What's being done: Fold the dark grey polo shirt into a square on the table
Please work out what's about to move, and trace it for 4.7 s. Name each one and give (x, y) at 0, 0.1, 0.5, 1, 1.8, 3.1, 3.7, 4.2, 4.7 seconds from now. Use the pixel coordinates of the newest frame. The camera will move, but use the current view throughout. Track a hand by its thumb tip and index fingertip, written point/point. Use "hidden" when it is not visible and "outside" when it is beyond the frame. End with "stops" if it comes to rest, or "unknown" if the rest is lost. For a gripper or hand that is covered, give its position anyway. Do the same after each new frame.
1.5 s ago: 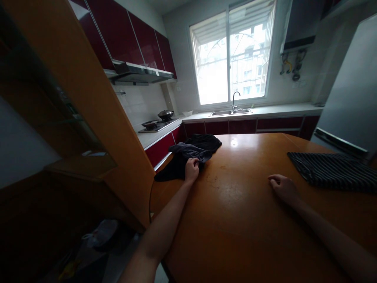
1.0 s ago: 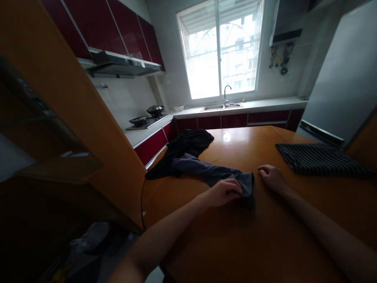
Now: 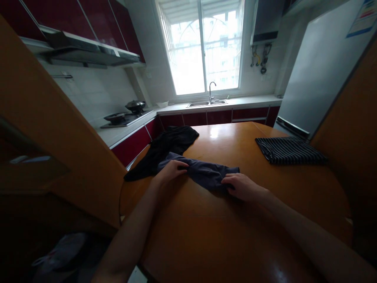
dark grey polo shirt: (203, 172) (206, 170) (221, 165) (222, 165) (223, 170) (226, 166) (230, 181) (223, 174) (222, 161)
left hand: (187, 171)/(189, 168) (189, 173)/(192, 166) (184, 173)/(195, 160) (183, 164)/(182, 157) (184, 159)/(182, 158) (181, 162)/(187, 159) (179, 191)/(181, 191) (186, 151)/(185, 154) (200, 141)/(203, 135)
right hand: (231, 188)/(222, 186) (237, 183)/(227, 181) (259, 166)/(254, 164) (260, 169)/(262, 166) (270, 154)/(267, 154) (273, 152)/(272, 150) (287, 175)/(281, 173) unknown

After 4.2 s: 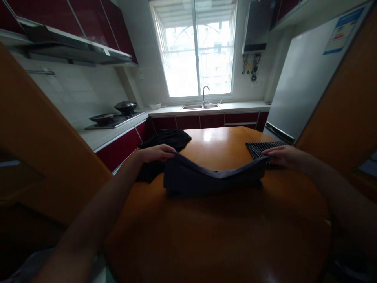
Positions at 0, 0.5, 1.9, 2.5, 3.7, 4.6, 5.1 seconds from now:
dark grey polo shirt: (213, 179) (213, 166) (216, 172) (218, 175) (217, 176) (218, 182) (220, 189)
left hand: (176, 157)/(175, 159) (191, 146)/(194, 140) (198, 177)/(196, 169) (181, 175)/(186, 172) (188, 217)/(204, 198) (195, 235)/(211, 215) (178, 249)/(189, 237)

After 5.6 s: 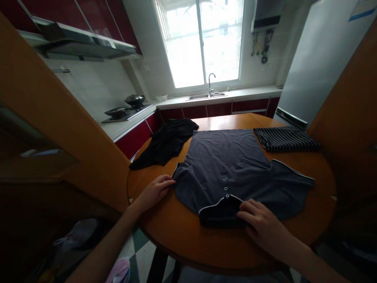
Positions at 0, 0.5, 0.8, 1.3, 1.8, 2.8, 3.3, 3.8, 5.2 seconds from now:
left hand: (168, 187)/(176, 185) (155, 183)/(158, 184) (160, 183)/(163, 179) (185, 185)/(188, 183) (212, 218)/(215, 196) (170, 176)/(167, 175) (177, 189)/(180, 182) (185, 216)/(188, 218) (183, 216)/(186, 217)
right hand: (253, 226)/(234, 219) (254, 233)/(245, 238) (252, 209)/(246, 208) (249, 209)/(241, 201) (248, 226)/(239, 206) (278, 183)/(276, 180) (276, 198)/(274, 195) (279, 227)/(280, 233) (252, 246)/(245, 243)

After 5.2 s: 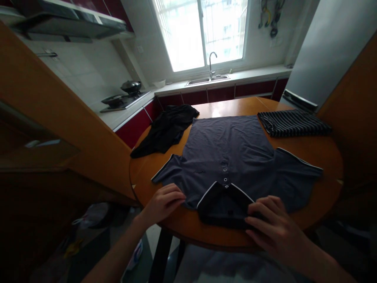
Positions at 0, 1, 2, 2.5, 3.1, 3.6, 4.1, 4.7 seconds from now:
left hand: (184, 200)/(186, 201) (180, 202)/(183, 203) (173, 188)/(178, 182) (189, 187)/(195, 178) (261, 216)/(265, 213) (259, 225)/(265, 227) (225, 164)/(226, 153) (227, 167)/(229, 156)
right hand: (251, 227)/(245, 225) (210, 215)/(202, 214) (203, 223)/(198, 217) (246, 209)/(234, 199) (291, 204)/(283, 201) (296, 194)/(285, 189) (262, 185)/(271, 173) (296, 164)/(303, 168)

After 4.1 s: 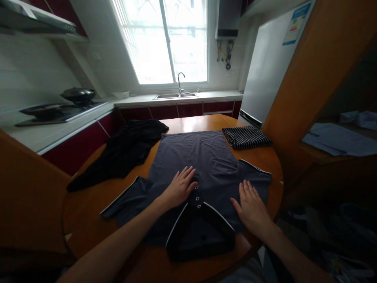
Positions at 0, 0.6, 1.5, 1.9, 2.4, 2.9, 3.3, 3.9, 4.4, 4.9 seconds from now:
left hand: (197, 182)/(197, 170) (199, 185)/(201, 173) (199, 185)/(201, 173) (200, 186)/(201, 173) (200, 186)/(201, 173) (199, 186)/(201, 174) (198, 160)/(200, 151) (191, 141)/(190, 137) (194, 141)/(193, 135) (186, 144)/(186, 139)
right hand: (232, 198)/(238, 184) (255, 173)/(260, 175) (216, 161)/(220, 152) (214, 153)/(217, 146) (218, 148)/(220, 142) (205, 164)/(210, 155) (196, 158)/(195, 151) (194, 142)/(195, 137) (198, 137)/(200, 132) (201, 140)/(202, 135)

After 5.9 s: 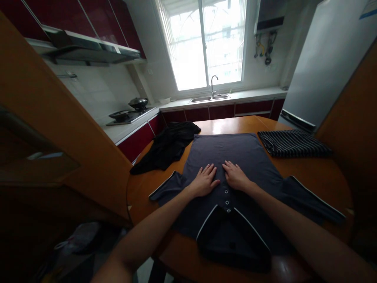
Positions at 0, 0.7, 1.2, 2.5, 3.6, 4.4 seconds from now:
left hand: (220, 181)/(217, 168) (198, 174)/(199, 165) (173, 184)/(170, 178) (197, 170)/(199, 168) (189, 174)/(189, 173) (191, 174)/(191, 169)
right hand: (226, 173)/(222, 165) (226, 173)/(222, 166) (226, 173)/(222, 167) (211, 178)/(207, 173) (206, 196)/(199, 187) (209, 190)/(203, 192)

